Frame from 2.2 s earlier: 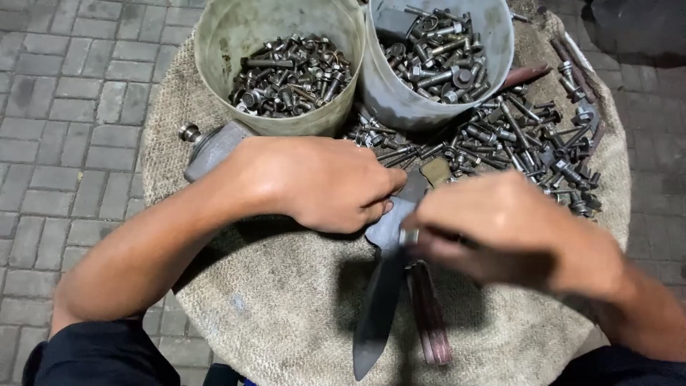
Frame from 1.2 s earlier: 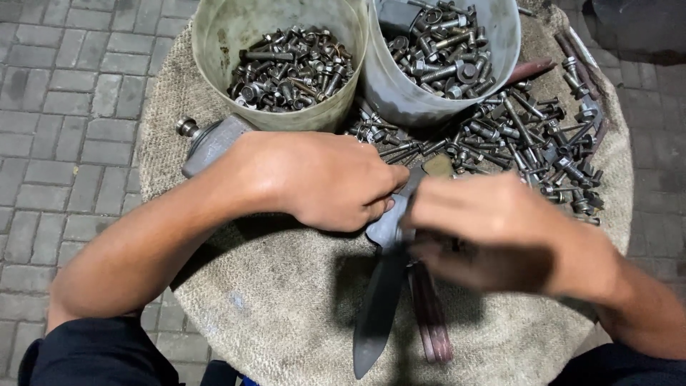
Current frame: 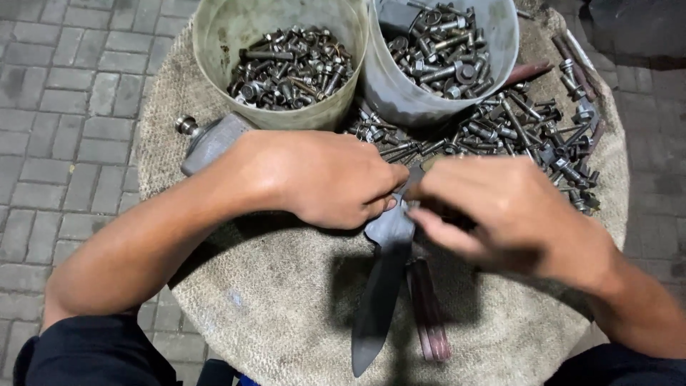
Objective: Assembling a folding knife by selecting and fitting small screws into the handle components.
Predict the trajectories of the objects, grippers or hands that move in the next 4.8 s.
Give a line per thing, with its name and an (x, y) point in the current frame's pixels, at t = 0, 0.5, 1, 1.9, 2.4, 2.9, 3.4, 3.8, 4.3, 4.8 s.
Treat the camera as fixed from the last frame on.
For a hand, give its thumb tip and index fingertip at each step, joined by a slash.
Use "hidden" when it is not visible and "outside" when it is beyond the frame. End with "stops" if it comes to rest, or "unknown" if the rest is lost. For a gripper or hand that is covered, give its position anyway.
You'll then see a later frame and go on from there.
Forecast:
silver hex flange bolt: (412, 205) (410, 210) (406, 229) (411, 207) (408, 211) (403, 234) (405, 220) (406, 210) stops
left hand: (389, 202)/(374, 206) (385, 200)/(378, 203) (388, 203)/(381, 192) (388, 204)/(376, 200) (388, 205)/(379, 204) (388, 204)/(381, 194) (387, 206)/(373, 202) (390, 203)/(377, 209) (387, 202)/(373, 202) (386, 203)/(370, 206)
right hand: (411, 212)/(420, 210) (413, 211)/(418, 216) (408, 235)/(418, 242) (413, 211)/(421, 209) (413, 216)/(419, 220) (404, 241)/(418, 247) (398, 252)/(398, 244) (411, 211)/(421, 214) (410, 207)/(428, 207) (410, 209)/(430, 205)

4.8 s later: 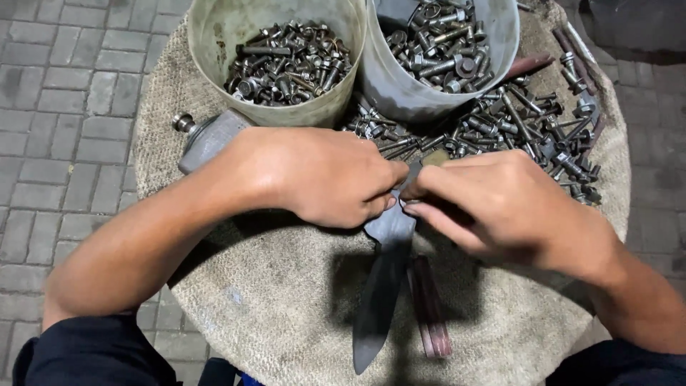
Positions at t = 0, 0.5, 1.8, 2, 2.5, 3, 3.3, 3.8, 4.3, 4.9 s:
right hand: (412, 205)/(432, 201) (415, 208)/(419, 208) (415, 199)/(422, 201) (405, 248)/(403, 245) (402, 257)/(400, 252) (405, 259)/(399, 248) (417, 231)/(403, 237) (406, 254)/(392, 238) (400, 258)/(396, 248) (411, 206)/(428, 210)

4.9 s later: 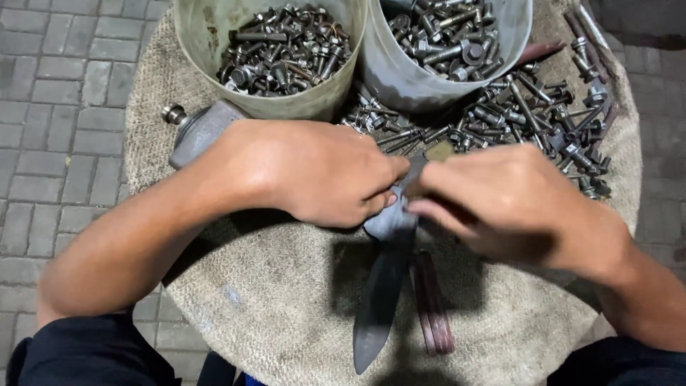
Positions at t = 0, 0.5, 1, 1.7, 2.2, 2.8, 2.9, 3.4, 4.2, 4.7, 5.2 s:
silver hex flange bolt: (409, 202) (410, 205) (409, 211) hidden hidden (409, 216) (410, 211) (413, 197) (407, 229) (413, 199) (412, 197)
left hand: (393, 199)/(370, 208) (389, 200)/(371, 214) (390, 200)/(368, 207) (390, 198)/(377, 194) (391, 198)/(373, 194) (388, 200)/(373, 200) (388, 196)/(373, 200) (391, 201)/(370, 200) (388, 196)/(372, 192) (388, 196)/(368, 198) (388, 198)/(367, 204)
right hand: (414, 202)/(432, 205) (415, 205)/(434, 211) (418, 203)/(437, 223) (410, 255)/(404, 241) (404, 260)/(405, 250) (416, 212)/(436, 232) (414, 204)/(433, 218) (417, 198)/(431, 192) (411, 240)/(413, 223) (414, 206)/(422, 198) (412, 202)/(429, 196)

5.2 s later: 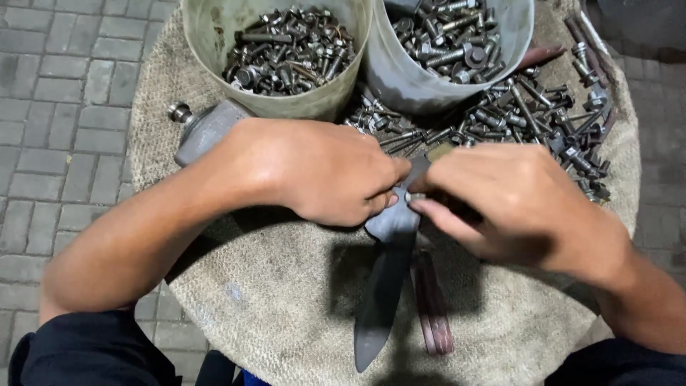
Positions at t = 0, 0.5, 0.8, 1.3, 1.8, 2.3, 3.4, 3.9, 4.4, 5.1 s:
silver hex flange bolt: (415, 197) (415, 210) (412, 216) (405, 216) (402, 243) (404, 249) (411, 218) (412, 239) (410, 219) (411, 195)
left hand: (391, 198)/(370, 203) (388, 197)/(373, 203) (388, 199)/(369, 205) (385, 200)/(369, 203) (360, 203)/(336, 209) (387, 205)/(370, 204) (404, 207)/(378, 234) (382, 203)/(352, 211) (385, 206)/(363, 224) (403, 210)/(379, 212)
right hand: (415, 202)/(432, 196) (423, 206)/(439, 225) (413, 222)/(431, 216) (408, 216)/(425, 228) (401, 254)/(395, 247) (403, 260)/(393, 235) (420, 217)/(434, 226) (409, 250)/(399, 228) (425, 214)/(425, 232) (416, 201)/(425, 195)

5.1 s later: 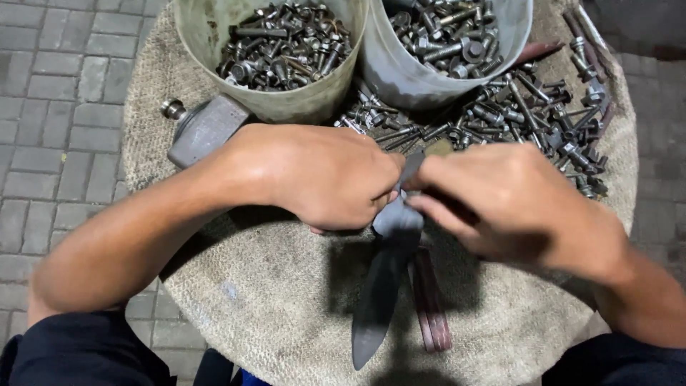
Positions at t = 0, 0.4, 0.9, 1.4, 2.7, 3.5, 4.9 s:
silver hex flange bolt: (409, 193) (409, 233) (410, 218) (414, 202) (414, 207) (414, 216) (409, 216)
left hand: (401, 208)/(378, 210) (382, 206)/(344, 211) (391, 209)/(394, 229) (390, 212)/(400, 228) (393, 219)/(413, 234) (389, 201)/(353, 224) (394, 210)/(361, 219)
right hand: (415, 199)/(424, 193) (411, 242)/(398, 225) (416, 219)/(422, 233) (417, 202)/(428, 208) (419, 204)/(428, 218) (420, 225)/(422, 212) (415, 217)/(428, 231)

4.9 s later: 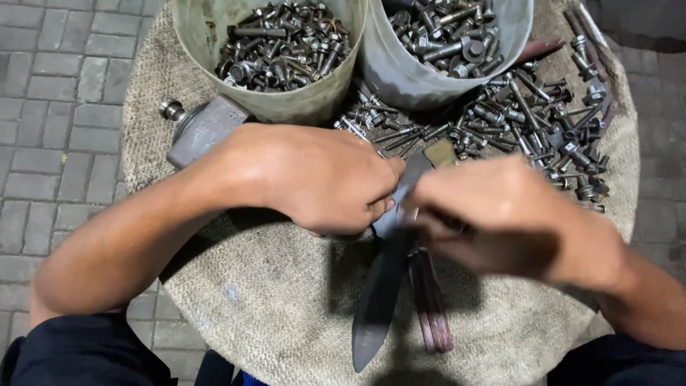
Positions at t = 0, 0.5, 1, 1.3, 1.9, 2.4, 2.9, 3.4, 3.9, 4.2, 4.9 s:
silver hex flange bolt: (408, 216) (414, 198) (454, 175) (468, 157) (455, 167) (454, 157) (470, 153) (470, 157) (470, 169) (465, 178) (405, 215)
gray piece of sandpaper: (389, 219) (395, 219) (405, 219) (406, 218) (403, 219) (401, 219) (404, 218) (404, 213) (404, 215) (404, 215) (392, 209)
left hand: (394, 209)/(360, 219) (396, 210)/(366, 211) (389, 207)/(368, 205) (385, 209)/(358, 216) (389, 218)/(361, 209) (389, 217)/(355, 211) (394, 213)/(350, 207) (395, 211)/(359, 199) (392, 211)/(356, 203) (389, 212)/(354, 210) (382, 198)/(345, 208)
right hand: (415, 217)/(428, 231) (414, 199)/(424, 201) (459, 159)/(443, 188) (476, 142)/(455, 171) (460, 149)/(437, 178) (461, 131)/(435, 160) (473, 124)/(509, 181) (470, 137)/(472, 189) (465, 145)/(463, 197) (460, 154)/(455, 201) (406, 232)/(410, 212)

